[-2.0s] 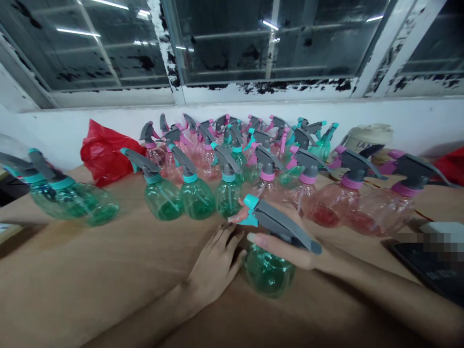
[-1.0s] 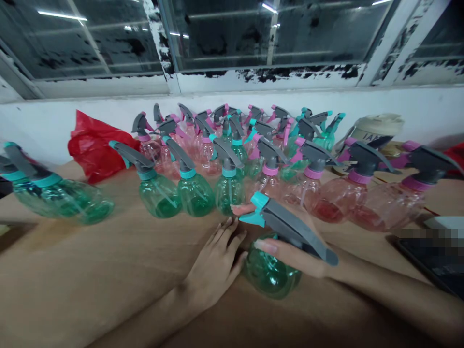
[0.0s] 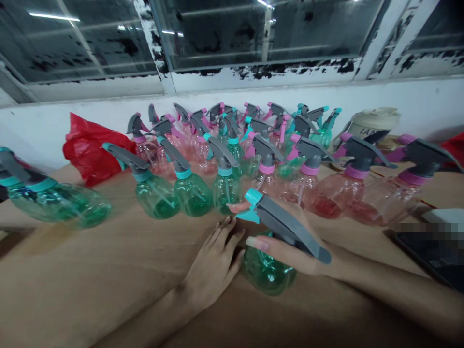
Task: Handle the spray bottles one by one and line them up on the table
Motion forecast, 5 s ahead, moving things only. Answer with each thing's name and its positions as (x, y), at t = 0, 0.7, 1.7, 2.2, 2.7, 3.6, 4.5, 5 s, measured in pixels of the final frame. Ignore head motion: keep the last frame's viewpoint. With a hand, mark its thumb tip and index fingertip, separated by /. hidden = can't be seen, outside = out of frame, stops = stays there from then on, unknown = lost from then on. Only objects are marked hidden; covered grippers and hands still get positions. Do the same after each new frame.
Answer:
green spray bottle with grey and teal trigger: (271, 248) (270, 248) (271, 246) (271, 246) (271, 247) (271, 246) (269, 255) (125, 294)
left hand: (241, 250)/(247, 232) (240, 249)/(246, 231) (240, 249)/(246, 230) (241, 251)/(246, 232) (242, 253)/(247, 234) (240, 253)/(248, 233) (244, 268)/(245, 237) (174, 306)/(145, 259)
right hand: (251, 241)/(239, 219) (248, 242)/(237, 222) (250, 245)/(235, 212) (252, 245)/(235, 218) (253, 241)/(246, 234) (253, 242)/(239, 213) (251, 243)/(235, 215) (64, 290)/(89, 248)

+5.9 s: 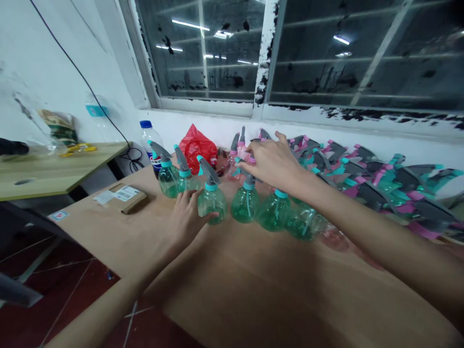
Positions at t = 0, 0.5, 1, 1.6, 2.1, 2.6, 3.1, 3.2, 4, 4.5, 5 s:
green spray bottle with grey and teal trigger: (211, 194) (213, 189) (216, 183) stops
green spray bottle with grey and teal trigger: (247, 194) (245, 195) (246, 220) (302, 255) (363, 282) (366, 276) (369, 280) stops
left hand: (214, 210)/(204, 189) (217, 206)/(208, 179) (237, 257)/(225, 221) (320, 297)/(305, 249) (390, 336)/(360, 267) (339, 308)/(334, 259) (342, 337)/(343, 264) (342, 330)/(346, 265) (342, 323)/(339, 263) unknown
right hand: (239, 161)/(250, 156) (236, 167)/(239, 164) (234, 191)/(235, 182) (351, 278)/(326, 213) (393, 270)/(378, 250) (385, 259)/(372, 245) (388, 257)/(383, 259) (385, 258)/(375, 253) (382, 258)/(356, 234) (385, 270)/(360, 238) (383, 256)/(376, 259)

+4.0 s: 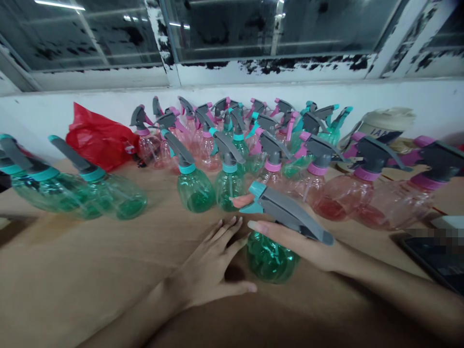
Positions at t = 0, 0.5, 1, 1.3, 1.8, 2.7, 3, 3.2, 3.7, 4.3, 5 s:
green spray bottle with grey and teal trigger: (273, 239) (271, 239) (274, 240) (274, 237) (272, 238) (278, 226) stops
right hand: (254, 226)/(236, 205) (252, 241)/(239, 209) (250, 225)/(252, 228) (253, 226)/(241, 206) (254, 225)/(242, 209) (259, 211)/(256, 206) (260, 210)/(256, 206) (261, 211)/(252, 196) (262, 211)/(252, 195) (260, 211)/(251, 200) (261, 210)/(251, 191)

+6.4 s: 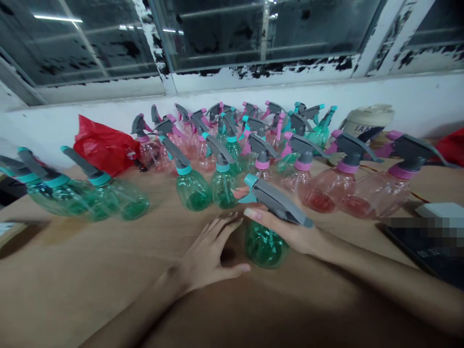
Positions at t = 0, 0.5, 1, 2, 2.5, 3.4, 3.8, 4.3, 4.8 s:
green spray bottle with grey and teal trigger: (267, 226) (194, 255) (139, 239) (149, 192) (149, 185) stops
green spray bottle with grey and teal trigger: (190, 180) (190, 180) (190, 180) (190, 180) (190, 180) (227, 227) (266, 239) (268, 230) (271, 235)
left hand: (246, 267)/(244, 219) (211, 294)/(190, 234) (151, 258)/(135, 223) (122, 201)/(98, 193) (164, 206)/(154, 196) (232, 250)/(210, 239) (262, 262)/(240, 239) (238, 249)/(236, 222) (238, 250)/(237, 222)
right hand: (245, 216)/(237, 200) (155, 261)/(156, 226) (106, 248)/(124, 220) (135, 191)/(149, 177) (166, 219)/(174, 204) (214, 249)/(223, 185) (249, 224)/(241, 202) (248, 216)/(239, 198) (251, 213)/(247, 219)

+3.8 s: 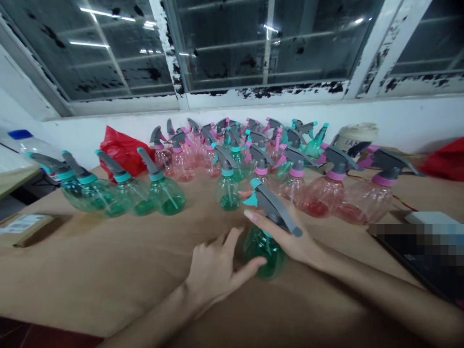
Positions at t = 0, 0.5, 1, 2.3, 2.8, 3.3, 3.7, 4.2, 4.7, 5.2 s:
left hand: (259, 254)/(240, 236) (238, 247)/(238, 223) stops
right hand: (247, 215)/(241, 198) (247, 210)/(240, 196) (249, 207)/(246, 213) (247, 214)/(240, 204) (248, 217)/(240, 201) (249, 215)/(242, 202) (249, 214)/(243, 207) (248, 210)/(248, 213) (247, 214)/(247, 207) (247, 215)/(242, 201)

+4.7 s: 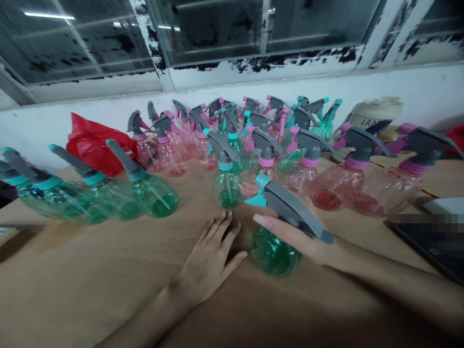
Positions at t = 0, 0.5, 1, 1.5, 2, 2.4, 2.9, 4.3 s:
green spray bottle with grey and teal trigger: (277, 233) (277, 233) (277, 234) (279, 235) (279, 235) (280, 235) (282, 237) (185, 194)
left hand: (243, 252)/(241, 225) (244, 252)/(241, 225) (243, 253)/(240, 225) (243, 252)/(241, 225) (244, 252)/(241, 225) (244, 252)/(241, 225) (243, 250)/(242, 225) (179, 276)/(182, 247)
right hand: (256, 222)/(256, 212) (256, 223)/(248, 204) (257, 221)/(246, 207) (258, 224)/(247, 206) (258, 224)/(255, 222) (261, 223)/(251, 212) (257, 239)/(249, 209) (175, 194)/(189, 178)

